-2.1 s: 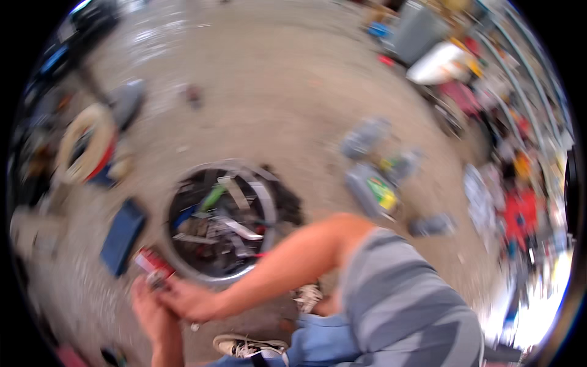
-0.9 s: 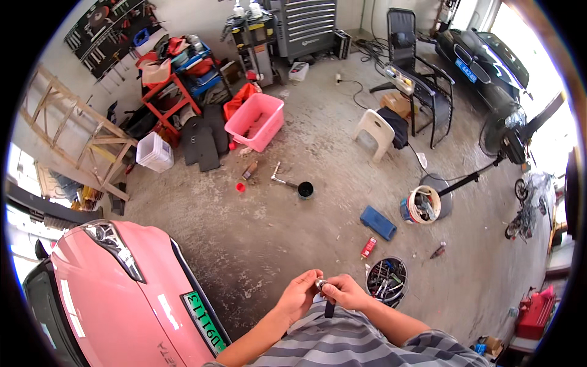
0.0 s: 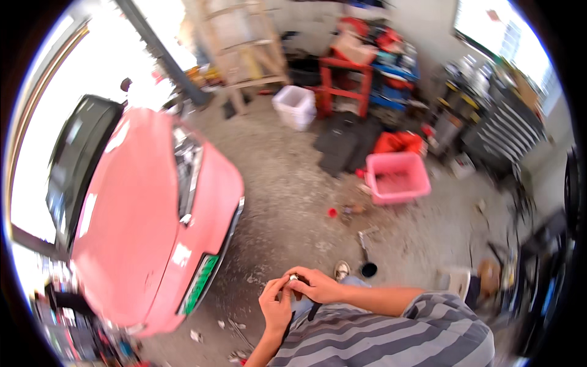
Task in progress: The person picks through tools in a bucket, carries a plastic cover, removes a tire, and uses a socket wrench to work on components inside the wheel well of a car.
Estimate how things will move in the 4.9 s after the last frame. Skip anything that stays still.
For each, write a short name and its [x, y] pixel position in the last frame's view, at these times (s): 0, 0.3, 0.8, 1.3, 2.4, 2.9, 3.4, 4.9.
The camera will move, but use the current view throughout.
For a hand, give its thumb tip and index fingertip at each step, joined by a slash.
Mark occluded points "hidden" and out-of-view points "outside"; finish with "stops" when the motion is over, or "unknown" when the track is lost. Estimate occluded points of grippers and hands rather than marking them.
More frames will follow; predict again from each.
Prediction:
ratchet socket wrench with black handle: [305, 294] [245, 320] [236, 349] [235, 264] [282, 142] [314, 160] [300, 158] [284, 135]
black engine cover with Mercedes emblem: [347, 144] [347, 144] [347, 144] [347, 144] [347, 144] [347, 144] [341, 141] [382, 37]
left hand: [288, 284]/[287, 278] [244, 325]/[246, 320] [230, 353]/[230, 348] [231, 262]/[233, 256] [276, 132]/[280, 137] [314, 157]/[315, 160] [300, 153]/[300, 156] [263, 126]/[266, 133]
right hand: [289, 286]/[284, 278] [245, 323]/[239, 316] [235, 355]/[227, 347] [236, 267]/[228, 249] [345, 145]/[350, 141] [340, 140]/[347, 134] [337, 139]/[343, 137] [386, 22]/[391, 27]

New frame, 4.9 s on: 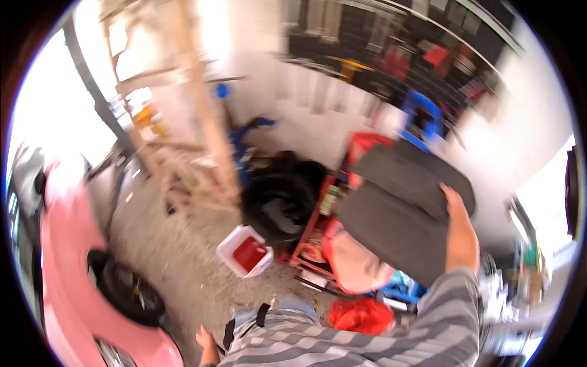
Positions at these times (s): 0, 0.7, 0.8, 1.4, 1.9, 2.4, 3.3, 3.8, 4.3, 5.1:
ratchet socket wrench with black handle: [218, 348] [198, 351] [169, 332] hidden hidden [117, 262] [151, 305] [177, 331] [159, 365] hidden
black vented plastic panel: [174, 194] [174, 194] [174, 194] [174, 194] [174, 191] [125, 201] [318, 210] [392, 211] hidden hidden
left hand: [192, 329]/[197, 335] [180, 334]/[186, 340] [158, 313]/[163, 320] [138, 292]/[142, 295] [127, 268]/[130, 272] [116, 259]/[116, 262] [176, 252]/[178, 258] [168, 309]/[172, 313] [140, 357]/[144, 354] unknown
right hand: [428, 188]/[430, 192] [260, 237]/[266, 226] [224, 244]/[229, 234] [160, 213]/[170, 218] [178, 208]/[181, 213] [138, 208]/[142, 209] [366, 253]/[368, 249] [411, 225]/[420, 227] [165, 352]/[156, 345] unknown

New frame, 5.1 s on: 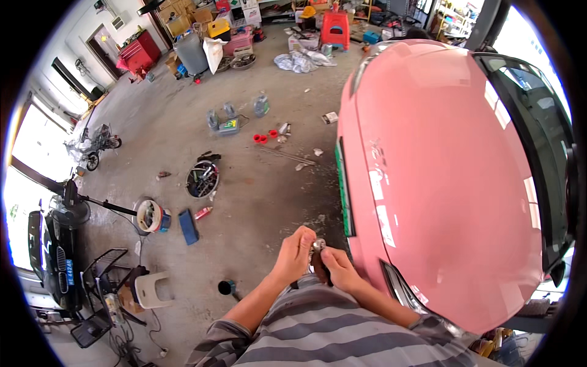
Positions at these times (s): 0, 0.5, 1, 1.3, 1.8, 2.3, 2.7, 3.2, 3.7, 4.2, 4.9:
ratchet socket wrench with black handle: [318, 258] [252, 100] [313, 35] [314, 17] [350, 7] [388, 8] [418, 20] [440, 39] [473, 60] [498, 82] [487, 80]
left hand: [310, 233]/[313, 243] [242, 89]/[248, 96] [312, 29]/[312, 31] [309, 14]/[310, 16] [356, 7]/[356, 8] [389, 7]/[389, 9] [419, 20]/[419, 21] [447, 40]/[445, 41] [446, 53]/[445, 53] [502, 86]/[502, 87] [491, 86]/[490, 86]
right hand: [324, 250]/[316, 268] [254, 93]/[253, 106] [316, 36]/[311, 39] [313, 14]/[315, 19] [355, 8]/[356, 9] [388, 8]/[388, 8] [418, 21]/[419, 22] [427, 62]/[424, 61] [484, 75]/[484, 76] [488, 94]/[486, 94] [502, 83]/[500, 83]

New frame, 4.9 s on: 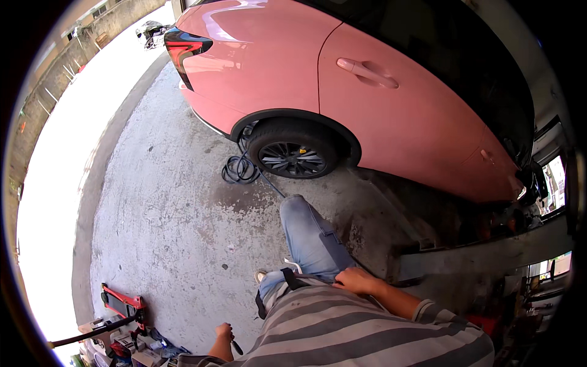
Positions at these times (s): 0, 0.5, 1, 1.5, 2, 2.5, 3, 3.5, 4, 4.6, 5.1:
ratchet socket wrench with black handle: [235, 344] [228, 304] [231, 302] [262, 193] [274, 175] [243, 235] [212, 300] [196, 311] [220, 250] [258, 172] [255, 162]
car wheel with black tire and alloy rim: [293, 150] [293, 150] [293, 150] [293, 150] [285, 145] [260, 224] [187, 230] [154, 204] stops
left hand: [226, 324]/[229, 324] [220, 282]/[224, 282] [220, 283]/[220, 280] [259, 175]/[258, 172] [270, 162]/[268, 161] [237, 248]/[240, 246] [203, 293]/[200, 288] [181, 304]/[181, 303] [211, 237]/[210, 237] [251, 153]/[256, 157] [246, 147]/[255, 151]
right hand: [335, 286]/[340, 285] [319, 299]/[328, 296] [316, 240]/[319, 247] [311, 162]/[311, 161] [313, 155]/[312, 154] [279, 245]/[280, 243] [185, 265]/[188, 260] [182, 297]/[179, 291] [243, 232]/[242, 228] [290, 133]/[290, 128] [312, 129]/[311, 131]

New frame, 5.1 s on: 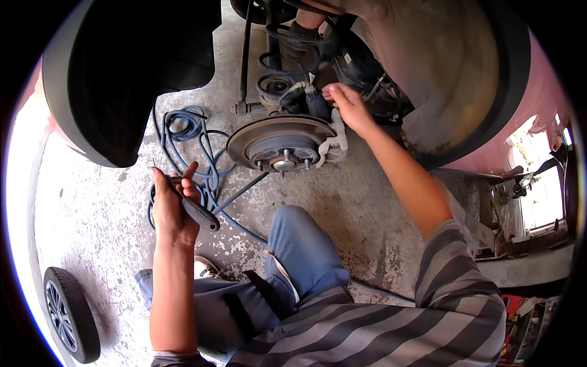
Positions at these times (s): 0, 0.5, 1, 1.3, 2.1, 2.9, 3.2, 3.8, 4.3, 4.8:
ratchet socket wrench with black handle: [192, 206] [186, 185] hidden hidden [215, 20] [215, 14] [208, 17] [196, 24] [180, 43] [189, 30]
left hand: [154, 168]/[182, 174] [161, 137]/[175, 140] outside/[185, 0] [182, 3]/outside outside outside outside [191, 5]/[182, 1] outside outside
right hand: [330, 85]/[324, 91] [317, 97]/[314, 96] [318, 100]/[318, 96] [312, 99]/[314, 96] [313, 99]/[315, 96] [320, 100]/[322, 97] [312, 100]/[314, 96] [320, 102]/[322, 97] [313, 101]/[315, 95] [315, 102]/[317, 96]

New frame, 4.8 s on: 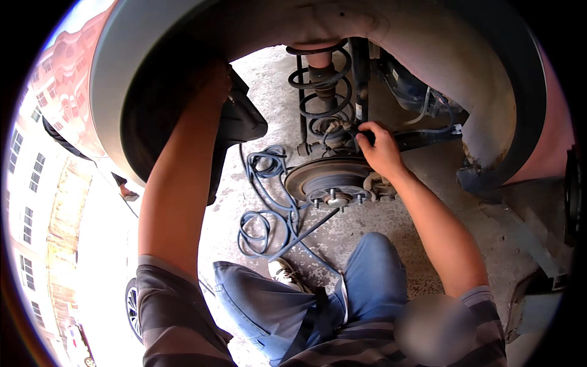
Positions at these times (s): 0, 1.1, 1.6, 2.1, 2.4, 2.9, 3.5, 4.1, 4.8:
ratchet socket wrench with black handle: [232, 95] [224, 184] [272, 299] [138, 239] [153, 251] [213, 290] [226, 256] [231, 248] [231, 245]
blue air hose: [271, 204] [271, 204] [295, 222] [271, 220] [254, 202] stops
left hand: [216, 51]/[216, 62] [241, 118]/[245, 132] [292, 315]/[296, 307] [152, 226]/[152, 226] [179, 237]/[178, 239] [217, 246]/[219, 246] [209, 213]/[186, 210] [214, 208]/[189, 201] [213, 206]/[188, 202]
right hand: [359, 136]/[362, 129] [352, 137]/[355, 127] [387, 99]/[393, 93] [387, 131]/[395, 126] [250, 83]/[262, 83] [216, 62]/[212, 52] [213, 53]/[213, 44] [214, 58]/[218, 55] [225, 54]/[230, 44]

